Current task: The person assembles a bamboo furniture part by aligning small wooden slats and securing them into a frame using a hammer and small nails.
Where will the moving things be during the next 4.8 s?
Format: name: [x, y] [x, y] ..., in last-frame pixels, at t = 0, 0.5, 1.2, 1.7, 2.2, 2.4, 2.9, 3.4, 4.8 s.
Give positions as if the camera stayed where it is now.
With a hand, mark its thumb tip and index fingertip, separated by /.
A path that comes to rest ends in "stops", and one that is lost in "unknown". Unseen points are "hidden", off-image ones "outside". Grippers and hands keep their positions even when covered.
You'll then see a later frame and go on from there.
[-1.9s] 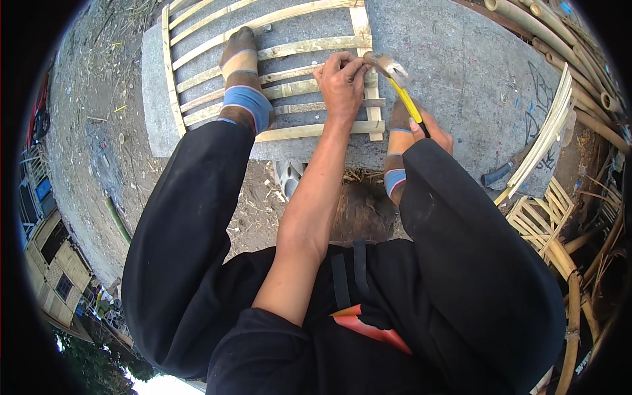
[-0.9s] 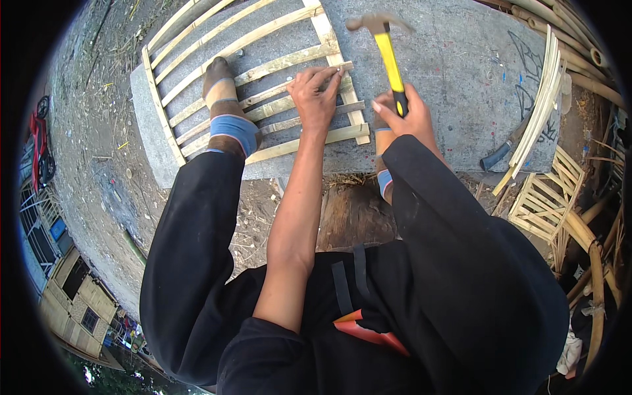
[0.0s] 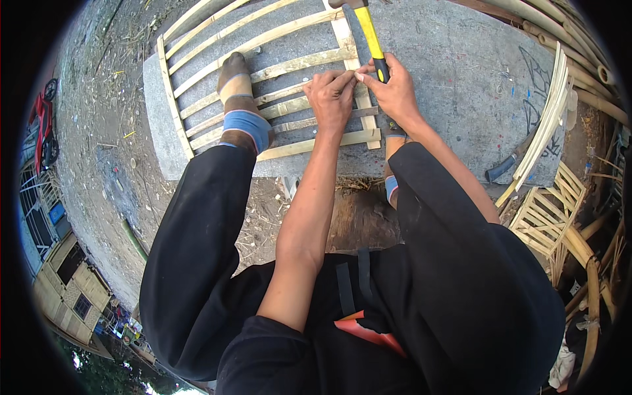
claw hammer with yellow and black handle: [368, 33] [371, 32] [413, 85] [403, 99] [424, 108] stops
right hand: [359, 76]/[371, 66] [361, 77]/[374, 66] [422, 118]/[422, 111] [413, 130]/[416, 120] [425, 135]/[426, 129] stops

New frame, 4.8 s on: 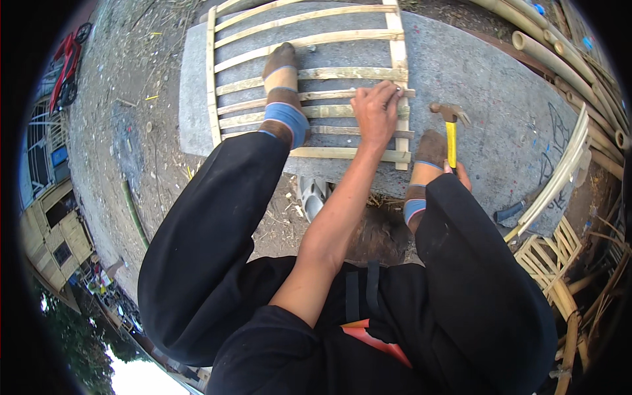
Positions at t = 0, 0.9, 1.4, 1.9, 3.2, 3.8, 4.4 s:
claw hammer with yellow and black handle: [451, 138] [453, 138] [451, 137] [441, 110] [424, 124] stops
right hand: [445, 164]/[446, 162] [446, 163]/[447, 162] [446, 164]/[448, 160] [442, 145]/[437, 141] [431, 154]/[436, 145] stops

